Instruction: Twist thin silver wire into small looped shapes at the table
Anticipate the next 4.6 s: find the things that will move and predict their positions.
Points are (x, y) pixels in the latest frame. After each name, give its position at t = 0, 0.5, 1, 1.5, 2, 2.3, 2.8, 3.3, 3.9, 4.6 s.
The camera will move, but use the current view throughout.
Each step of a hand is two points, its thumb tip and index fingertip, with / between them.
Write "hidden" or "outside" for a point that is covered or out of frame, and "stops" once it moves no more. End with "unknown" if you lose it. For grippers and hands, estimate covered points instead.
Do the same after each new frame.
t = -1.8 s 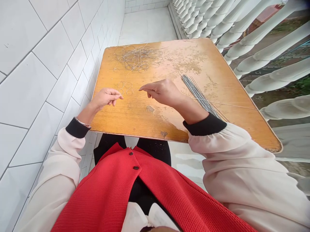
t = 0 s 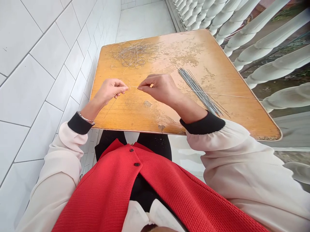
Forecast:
thin silver wire: (133, 88) (130, 81) (130, 83) (128, 88) (130, 87) (129, 85) (129, 85) (128, 86) (130, 89) (132, 89)
left hand: (127, 89)/(126, 90) (126, 79)/(125, 81) (126, 84)/(127, 84) (127, 83)/(126, 86) (128, 88)/(127, 87) (127, 85)/(126, 87) (128, 84)/(126, 86) (126, 87)/(125, 90) (130, 90)/(129, 93) (132, 87)/(132, 90)
right hand: (136, 88)/(139, 91) (131, 83)/(135, 85) (131, 79)/(134, 82) (131, 80)/(133, 81) (131, 79)/(133, 81) (129, 82)/(131, 85) (128, 83)/(130, 86) (127, 84)/(129, 85) (130, 83)/(126, 77) (130, 81)/(128, 77)

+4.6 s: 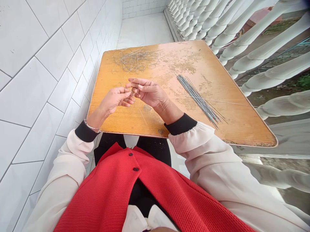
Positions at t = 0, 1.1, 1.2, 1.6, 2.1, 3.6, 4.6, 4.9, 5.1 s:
left hand: (133, 92)/(133, 95) (132, 96)/(131, 100) (131, 96)/(131, 100) (129, 97)/(129, 101) (128, 95)/(128, 100) (130, 89)/(129, 95) (132, 90)/(134, 98) (134, 95)/(134, 100) (134, 97)/(133, 101)
right hand: (131, 86)/(129, 82) (130, 89)/(132, 81) (131, 88)/(132, 85) (131, 85)/(132, 88) (133, 84)/(135, 88) (131, 102)/(128, 100) (144, 98)/(141, 99) (147, 97)/(140, 100) (148, 97)/(140, 100)

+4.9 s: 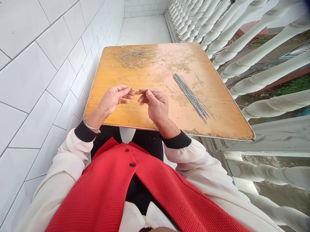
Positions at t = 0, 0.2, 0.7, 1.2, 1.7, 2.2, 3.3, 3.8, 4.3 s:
thin silver wire: (131, 90) (131, 89) (129, 84) (134, 87) (132, 87) (133, 91) (133, 85) (136, 95) (135, 94)
left hand: (133, 87)/(133, 93) (132, 89)/(132, 94) (131, 88)/(129, 93) (132, 95)/(131, 98) (132, 90)/(129, 94) (133, 88)/(130, 93) (135, 92)/(131, 95) (136, 97)/(134, 100) (134, 100)/(133, 102)
right hand: (146, 89)/(138, 92) (146, 89)/(139, 93) (149, 85)/(143, 85) (140, 85)/(138, 84) (141, 88)/(141, 88) (138, 96)/(139, 95) (138, 98)/(140, 97) (134, 98)/(131, 96) (133, 98)/(128, 103)

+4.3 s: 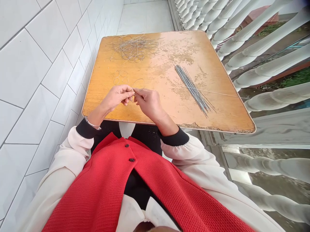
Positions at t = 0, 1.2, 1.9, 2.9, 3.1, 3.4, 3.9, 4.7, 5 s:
thin silver wire: (134, 87) (124, 81) (131, 81) (138, 86) (140, 83) (142, 82) (137, 91) stops
left hand: (134, 93)/(133, 96) (124, 79)/(123, 86) (133, 85)/(130, 89) (138, 97)/(138, 99) (137, 102)/(137, 103) (137, 107)/(134, 108) (133, 109)/(131, 109) (135, 107)/(140, 104) (132, 97)/(133, 101)
right hand: (132, 92)/(127, 97) (132, 109)/(128, 111) (138, 95)/(137, 94) (132, 87)/(133, 94) (135, 85)/(136, 90) (140, 78)/(139, 87) (133, 86)/(137, 92) (140, 85)/(139, 86) (135, 85)/(137, 91)

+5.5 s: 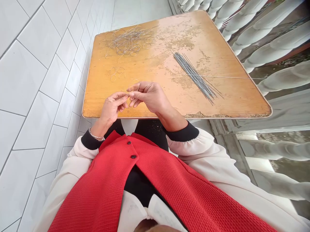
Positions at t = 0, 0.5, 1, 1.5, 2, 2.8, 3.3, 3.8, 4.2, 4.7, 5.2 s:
thin silver wire: (128, 95) (128, 97) (129, 95) (126, 94) (133, 85) (127, 83) (128, 87) (127, 88) (128, 95) (131, 99) (135, 93)
left hand: (129, 95)/(127, 97) (128, 100)/(130, 100) (129, 97)/(128, 99) (125, 92)/(124, 97) (122, 86)/(124, 102) (124, 90)/(123, 97) (127, 93)/(124, 102) (129, 94)/(127, 100) (129, 95)/(127, 99) (130, 101)/(128, 99) (129, 96)/(126, 100)
right hand: (124, 93)/(128, 93) (123, 98)/(128, 97) (126, 92)/(128, 95) (132, 87)/(130, 94) (129, 93)/(130, 97) (132, 95)/(134, 97) (132, 95)/(135, 98) (129, 97)/(134, 101) (129, 98)/(133, 102) (131, 96)/(135, 99) (132, 93)/(135, 98)

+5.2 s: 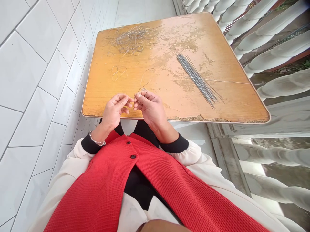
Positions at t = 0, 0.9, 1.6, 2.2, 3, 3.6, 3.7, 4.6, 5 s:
thin silver wire: (137, 92) (132, 93) (132, 85) (130, 99) (130, 105) (129, 104) (130, 100) (130, 100) (128, 103)
left hand: (131, 95)/(127, 99) (129, 96)/(125, 99) (127, 96)/(124, 100) (127, 100)/(125, 102) (127, 100)/(125, 103) (128, 92)/(125, 96) (131, 92)/(127, 95) (134, 87)/(133, 92) (128, 83)/(130, 91)
right hand: (134, 92)/(137, 97) (132, 98)/(135, 101) (131, 97)/(130, 96) (130, 101)/(132, 101) (131, 98)/(132, 94) (128, 101)/(132, 102) (128, 102)/(132, 103) (129, 104)/(128, 106) (128, 102)/(127, 105)

